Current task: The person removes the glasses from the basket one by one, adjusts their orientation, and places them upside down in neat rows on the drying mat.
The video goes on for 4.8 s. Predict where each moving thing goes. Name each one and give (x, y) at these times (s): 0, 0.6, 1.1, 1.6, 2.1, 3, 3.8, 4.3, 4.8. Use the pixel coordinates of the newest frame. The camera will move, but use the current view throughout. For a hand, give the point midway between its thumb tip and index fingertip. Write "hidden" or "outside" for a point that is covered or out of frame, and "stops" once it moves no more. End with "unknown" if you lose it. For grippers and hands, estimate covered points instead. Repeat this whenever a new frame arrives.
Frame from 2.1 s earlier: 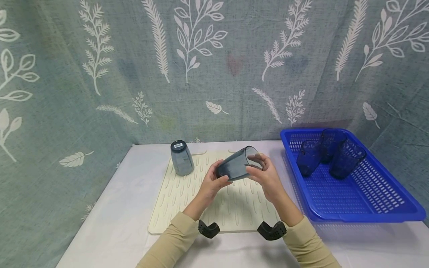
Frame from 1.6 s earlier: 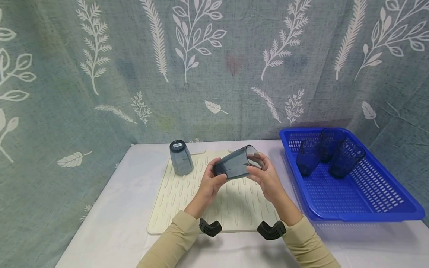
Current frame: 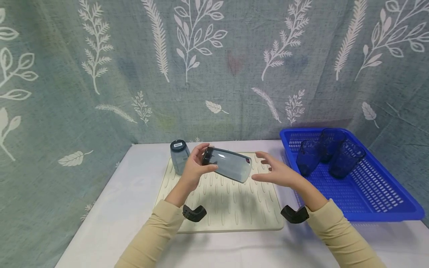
translucent blue-gray glass: (228, 165) (222, 161) (217, 160) (215, 156) stops
left hand: (205, 155) (205, 151) (204, 147) (207, 143) stops
right hand: (245, 163) (274, 151) (299, 146) (308, 145) stops

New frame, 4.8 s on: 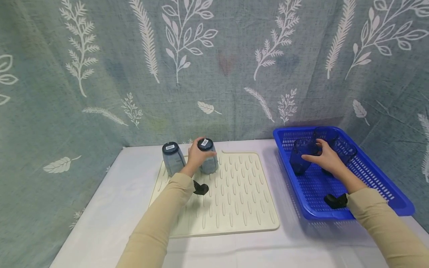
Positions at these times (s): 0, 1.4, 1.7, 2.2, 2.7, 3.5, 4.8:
translucent blue-gray glass: (302, 157) (302, 157) (302, 156) (303, 156) (305, 153) (308, 148) (288, 139)
left hand: (202, 144) (199, 144) (197, 146) (194, 148) (191, 150) (189, 152) (195, 157)
right hand: (302, 147) (298, 147) (298, 147) (298, 145) (301, 141) (305, 135) (285, 123)

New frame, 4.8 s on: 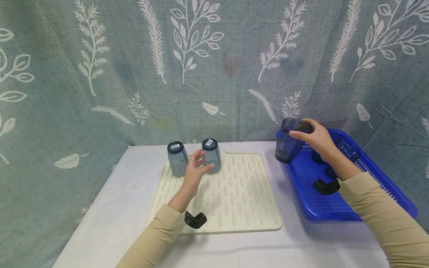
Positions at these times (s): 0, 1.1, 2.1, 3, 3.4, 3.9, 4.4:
translucent blue-gray glass: (292, 140) (270, 147) (255, 156) (246, 159) (243, 158) (239, 158) (237, 157)
left hand: (199, 157) (202, 158) (208, 161) (212, 165) (214, 164) stops
right hand: (289, 125) (269, 132) (255, 141) (249, 145) (246, 146) stops

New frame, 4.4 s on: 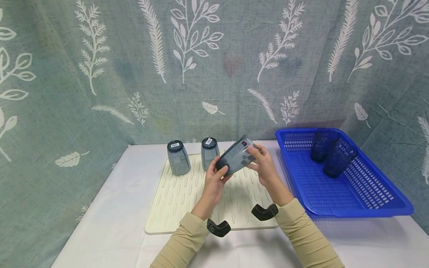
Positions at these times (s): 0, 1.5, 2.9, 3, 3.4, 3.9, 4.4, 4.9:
translucent blue-gray glass: (236, 156) (230, 156) (225, 158) (224, 158) (221, 157) (221, 157) (224, 155) (225, 155)
left hand: (216, 161) (210, 159) (201, 147) (201, 146) (200, 144) (202, 144) (209, 141) (214, 140)
right hand: (243, 146) (237, 151) (231, 164) (231, 162) (233, 158) (242, 152) (259, 148) (278, 145)

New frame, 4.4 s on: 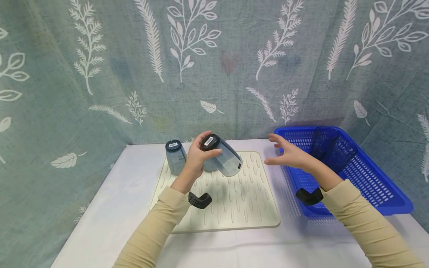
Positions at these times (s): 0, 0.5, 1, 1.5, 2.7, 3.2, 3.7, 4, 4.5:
translucent blue-gray glass: (223, 155) (224, 154) (227, 153) (229, 153) (234, 151) stops
left hand: (208, 141) (212, 140) (218, 138) (222, 137) (230, 137) stops
right hand: (258, 147) (277, 144) (285, 145) (294, 145) (312, 147) (321, 147) (325, 149) (327, 150) (329, 150)

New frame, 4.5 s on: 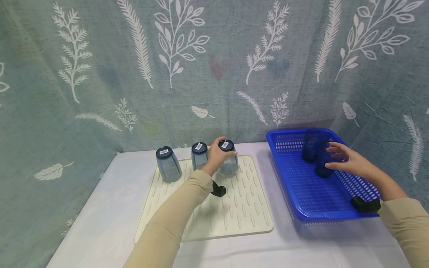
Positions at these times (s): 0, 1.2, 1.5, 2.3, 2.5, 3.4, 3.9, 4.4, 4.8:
right hand: (319, 152) (325, 151) (326, 150) (328, 146) (329, 146) (331, 146) (329, 147) stops

